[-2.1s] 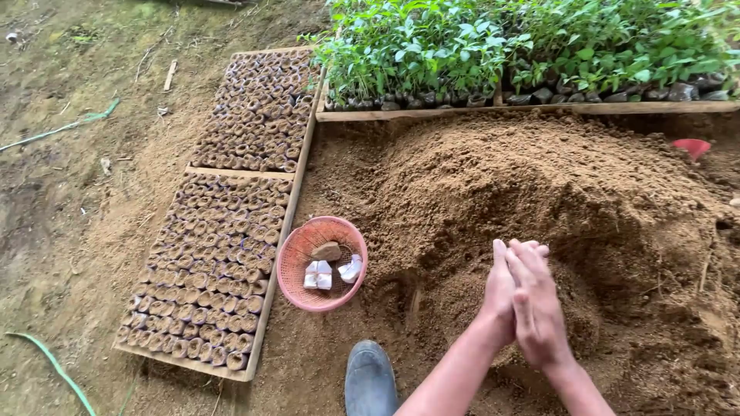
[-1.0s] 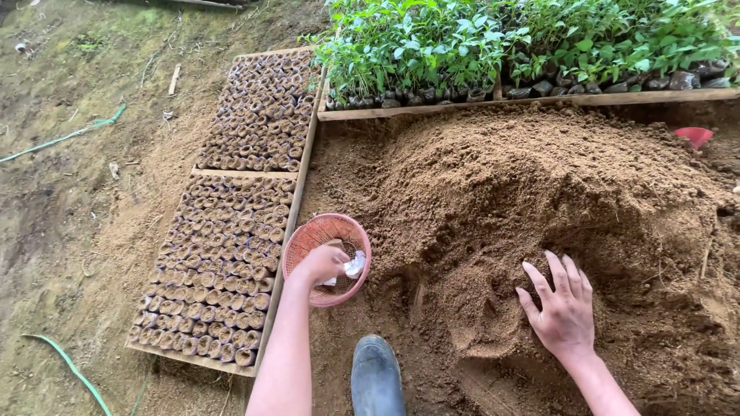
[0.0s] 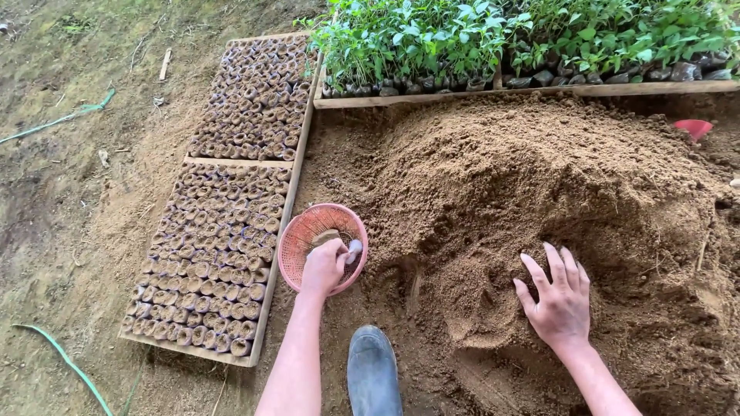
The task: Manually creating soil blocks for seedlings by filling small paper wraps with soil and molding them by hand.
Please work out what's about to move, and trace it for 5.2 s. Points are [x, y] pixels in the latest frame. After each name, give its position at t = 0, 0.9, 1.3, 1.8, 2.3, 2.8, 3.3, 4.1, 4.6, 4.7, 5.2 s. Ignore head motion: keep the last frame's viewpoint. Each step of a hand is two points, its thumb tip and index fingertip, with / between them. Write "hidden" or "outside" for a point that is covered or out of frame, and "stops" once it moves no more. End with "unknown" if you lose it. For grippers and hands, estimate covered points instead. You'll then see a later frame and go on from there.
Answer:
small clear plastic seedling wrap: hidden hidden hidden hidden hidden hidden hidden [519, 257] [531, 277] [523, 278] [556, 245]
loose bundle of whitish plastic wraps: [353, 250] [347, 244] [348, 248] [339, 249] [350, 250] [341, 237] [350, 248] [369, 246] stops
left hand: [345, 254]/[345, 257] [341, 245]/[340, 243] [345, 241]/[342, 248] [333, 242]/[328, 248] [345, 253]/[339, 255] [334, 243]/[342, 234] [341, 243]/[348, 231] [513, 248]/[514, 219] [526, 267]/[539, 246] [527, 267]/[539, 246] [554, 267]/[545, 248]
right hand: [515, 283]/[527, 255] [515, 282]/[524, 258] [516, 281]/[525, 258] [516, 281]/[525, 258] [516, 282]/[524, 259] [516, 280]/[525, 256] [517, 280]/[525, 257] [516, 280]/[524, 255] [532, 276]/[526, 277] [525, 278]/[524, 285] [558, 248]/[552, 254]

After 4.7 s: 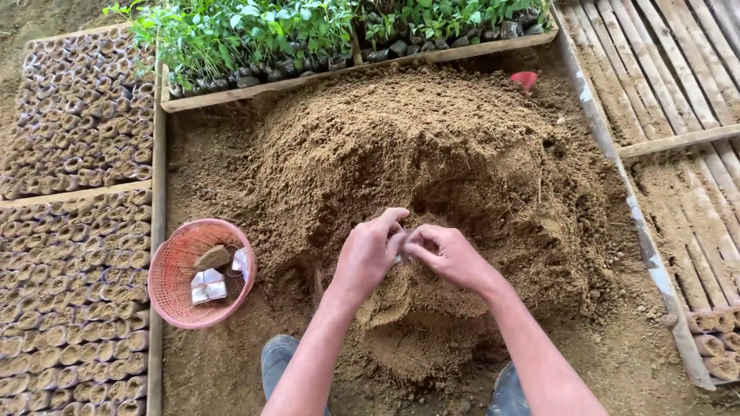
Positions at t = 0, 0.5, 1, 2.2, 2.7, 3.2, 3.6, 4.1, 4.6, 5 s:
small clear plastic seedling wrap: [401, 250] [422, 211] [412, 233] [412, 214] [409, 214] [405, 222] [408, 216] [405, 220] [401, 227] [400, 231]
left hand: [403, 239]/[409, 216] [421, 234]/[415, 217] [404, 218]/[412, 244] [389, 214]/[380, 194] [390, 208]/[382, 192] [401, 218]/[380, 190] [399, 215]/[375, 185] [398, 218]/[379, 187] [400, 221]/[386, 196] [392, 216]/[385, 198]
right hand: [403, 249]/[405, 256] [425, 214]/[422, 221] [412, 222]/[412, 235] [424, 208]/[414, 219] [421, 207]/[410, 218] [404, 224]/[399, 226] [406, 220]/[404, 219] [413, 215]/[406, 219] [405, 222]/[404, 214] [406, 221]/[403, 213]

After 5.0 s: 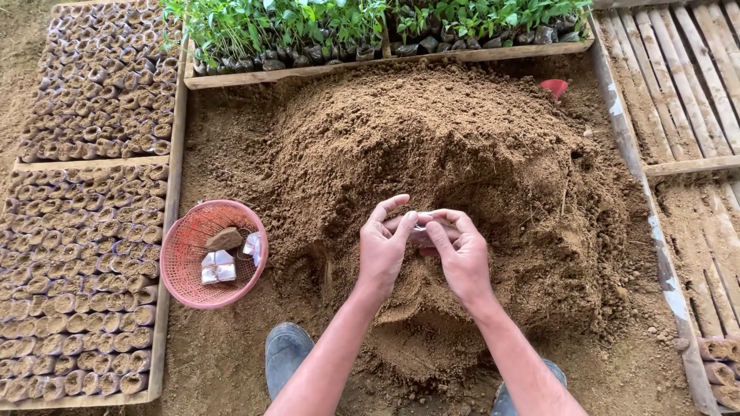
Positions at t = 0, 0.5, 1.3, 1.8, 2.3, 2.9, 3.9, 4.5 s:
small clear plastic seedling wrap: [421, 231] [431, 235] [416, 243] [432, 260] stops
left hand: [415, 216]/[408, 196] [428, 230]/[410, 199] [407, 228]/[391, 195] [447, 286]/[435, 284] [453, 280]/[430, 281] [445, 286]/[429, 279] [444, 291]/[444, 272] [444, 295]/[428, 283]
right hand: [428, 222]/[426, 213] [413, 268]/[411, 236] [451, 237]/[432, 233] [449, 260]/[430, 244] [456, 262]/[443, 227] [447, 265]/[435, 246] [448, 265]/[438, 245] [465, 281]/[462, 228]

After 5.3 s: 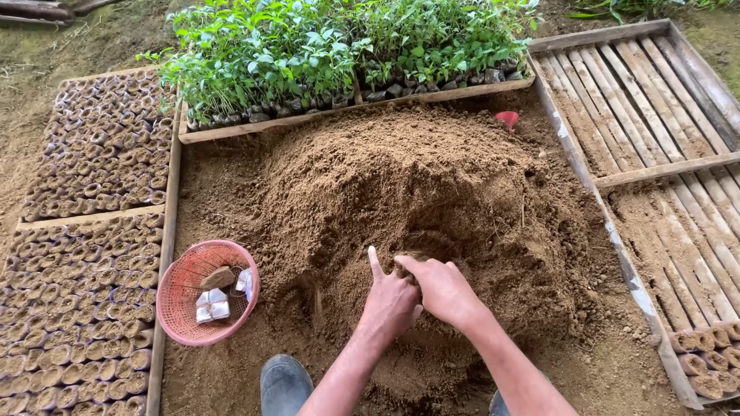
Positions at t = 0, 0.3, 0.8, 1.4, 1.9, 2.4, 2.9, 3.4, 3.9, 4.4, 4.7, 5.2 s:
left hand: [410, 298]/[421, 282] [411, 308]/[414, 293] stops
right hand: [420, 289]/[397, 261] [428, 312]/[420, 256] [428, 287]/[415, 258] [422, 308]/[421, 261] [423, 284]/[402, 260] [436, 299]/[425, 259] [424, 284]/[412, 263] [439, 297]/[429, 262] [436, 282]/[414, 275] [429, 301]/[427, 258] [431, 286]/[423, 262] [442, 286]/[431, 249]

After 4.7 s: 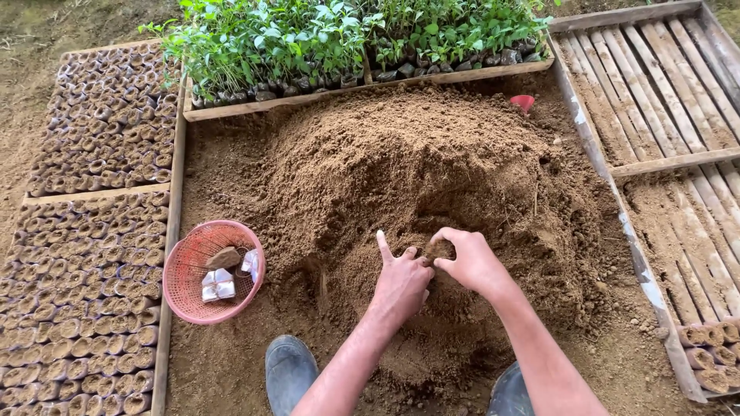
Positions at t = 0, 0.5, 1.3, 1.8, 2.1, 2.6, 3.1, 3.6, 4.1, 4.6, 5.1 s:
right hand: [439, 272]/[431, 248] [450, 273]/[440, 235] [437, 273]/[417, 244] [443, 279]/[438, 262] [443, 282]/[412, 254] [434, 300]/[436, 275] [445, 284]/[411, 251] [438, 289]/[433, 269] [440, 278]/[415, 250] [439, 276]/[432, 257] [450, 273]/[436, 236]

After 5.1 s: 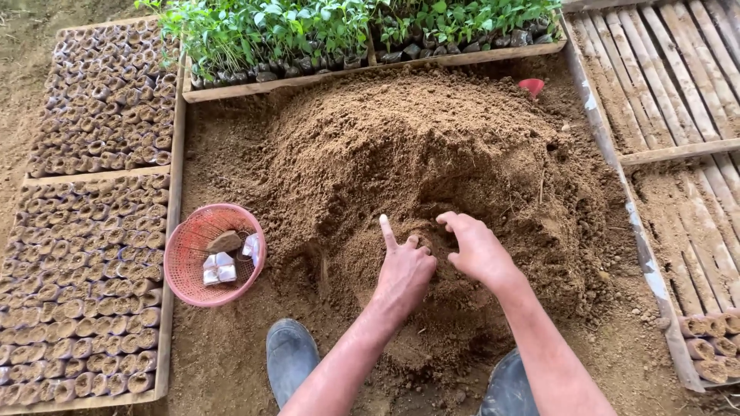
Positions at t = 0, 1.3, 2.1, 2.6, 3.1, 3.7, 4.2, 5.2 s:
small clear plastic seedling wrap: [422, 245] [434, 267] [420, 227] [371, 226] [395, 240] [406, 249] [420, 245] [426, 249]
left hand: [415, 270]/[424, 269] [429, 263]/[432, 252] [394, 212]/[429, 218] [354, 210]/[377, 211] [377, 222]/[403, 224] [387, 236]/[408, 243] [401, 226]/[421, 236] [406, 232]/[434, 233]
right hand: [454, 260]/[440, 223] [434, 256]/[421, 238] [441, 230]/[438, 209] [418, 281]/[419, 252] [455, 220]/[452, 235] [479, 216]/[446, 221] [450, 223]/[432, 203] [433, 274]/[410, 242]

